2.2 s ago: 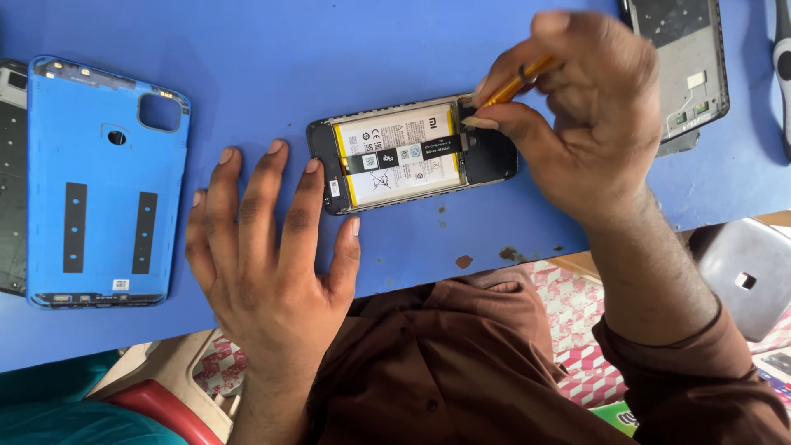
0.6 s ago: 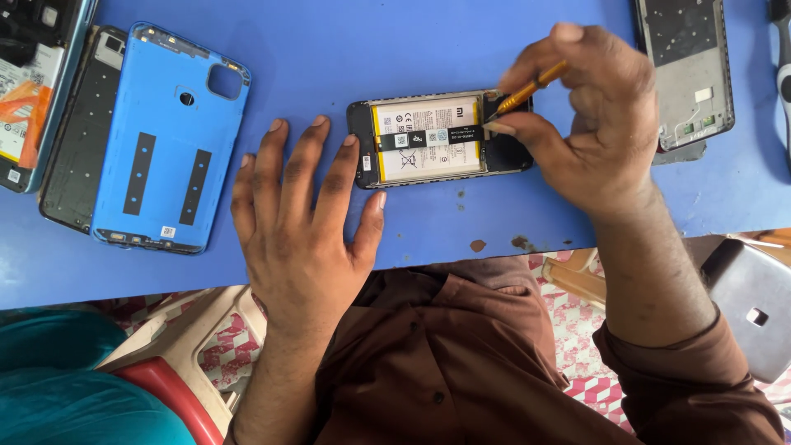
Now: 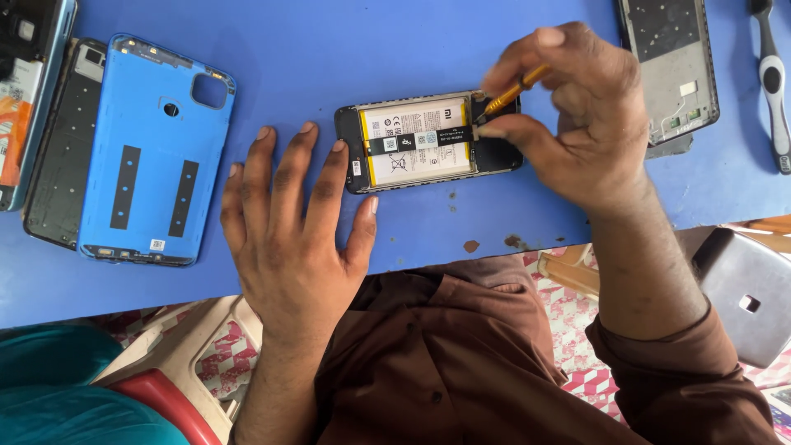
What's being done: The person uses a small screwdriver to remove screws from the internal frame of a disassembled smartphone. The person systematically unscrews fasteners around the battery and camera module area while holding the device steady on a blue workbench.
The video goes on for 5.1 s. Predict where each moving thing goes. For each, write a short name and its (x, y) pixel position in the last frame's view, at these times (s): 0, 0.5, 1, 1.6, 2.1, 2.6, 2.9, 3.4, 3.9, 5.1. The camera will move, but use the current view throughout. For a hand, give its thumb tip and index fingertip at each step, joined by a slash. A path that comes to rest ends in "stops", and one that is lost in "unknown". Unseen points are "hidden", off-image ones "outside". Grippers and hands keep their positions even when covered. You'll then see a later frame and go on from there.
small orange precision screwdriver: (512, 93) (519, 87) (520, 91) (526, 80) (540, 74) (554, 68) (544, 69) (537, 77) (529, 85) (527, 82)
right hand: (492, 111)/(547, 40) (496, 97)/(546, 35) (483, 114)/(553, 41) (501, 94)/(573, 23) (512, 91)/(600, 14) (518, 80)/outside (512, 82)/(607, 2) (503, 91)/(592, 13) (501, 100)/(573, 34) (503, 109)/(573, 34)

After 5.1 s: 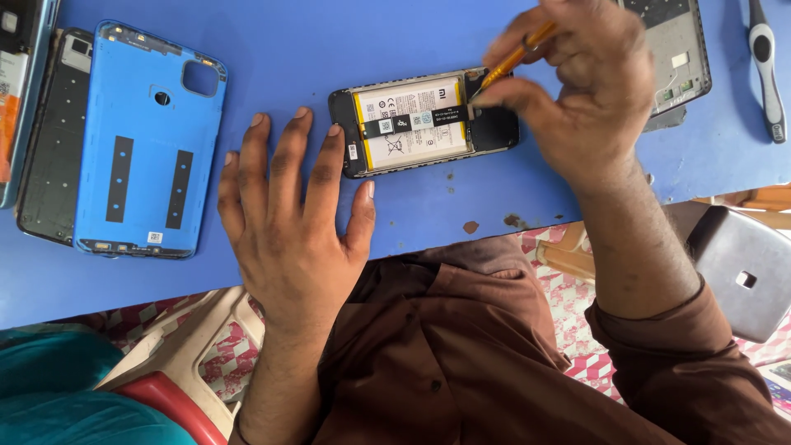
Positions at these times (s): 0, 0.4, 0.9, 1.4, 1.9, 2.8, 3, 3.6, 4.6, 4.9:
small orange precision screwdriver: (514, 58) (522, 52) (540, 45) (529, 46) (526, 56) (519, 57) (511, 63) (520, 52) stops
right hand: (492, 88)/(557, 5) (502, 73)/(570, 4) (541, 41)/outside (516, 54)/outside (498, 74)/(577, 4) (487, 80)/(557, 5) (487, 80)/(553, 16) (490, 74)/outside (492, 68)/(568, 1) (484, 74)/outside

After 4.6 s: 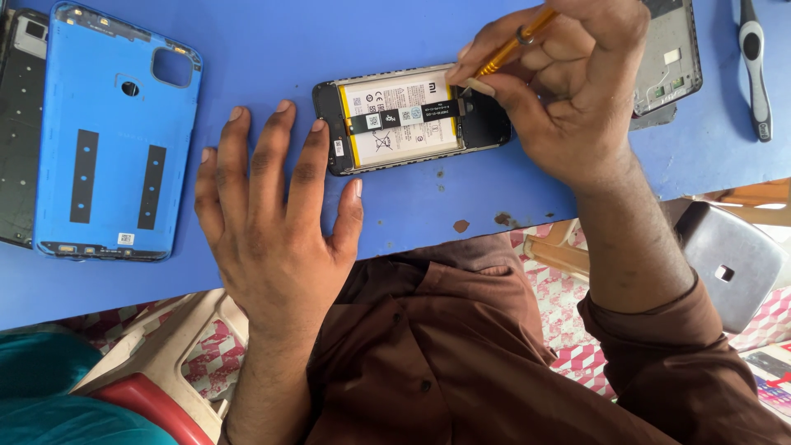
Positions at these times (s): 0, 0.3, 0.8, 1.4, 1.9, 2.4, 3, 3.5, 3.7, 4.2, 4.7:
small orange precision screwdriver: (508, 48) (511, 46) (511, 43) (505, 52) (518, 40) (510, 37) (514, 48) (533, 34) (523, 39) (508, 57) (498, 67)
right hand: (481, 65)/outside (474, 72)/outside (483, 64)/outside (465, 84)/outside (479, 65)/outside (488, 68)/outside (483, 66)/(566, 8) (492, 58)/outside (490, 60)/outside (478, 81)/outside (475, 89)/(548, 14)

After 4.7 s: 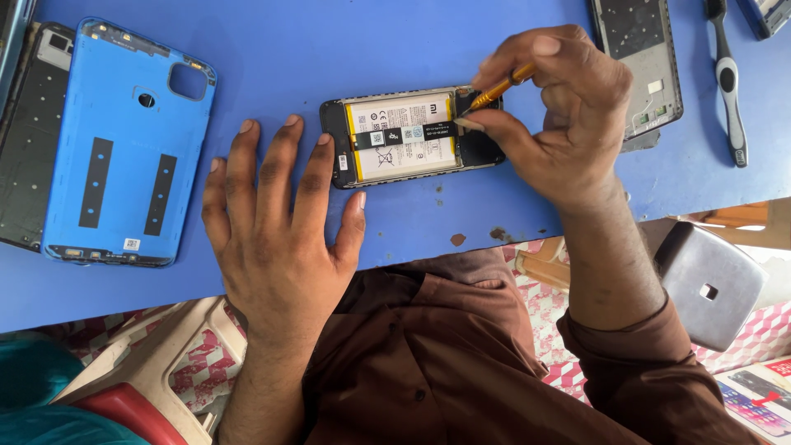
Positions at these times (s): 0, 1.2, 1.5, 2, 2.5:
small orange precision screwdriver: (497, 90) (517, 71) (500, 88) (506, 82) (507, 78)
right hand: (475, 109)/(544, 46) (480, 87)/(569, 3) (472, 103)/(550, 25) (481, 95)/(550, 25) (482, 90)/(554, 18)

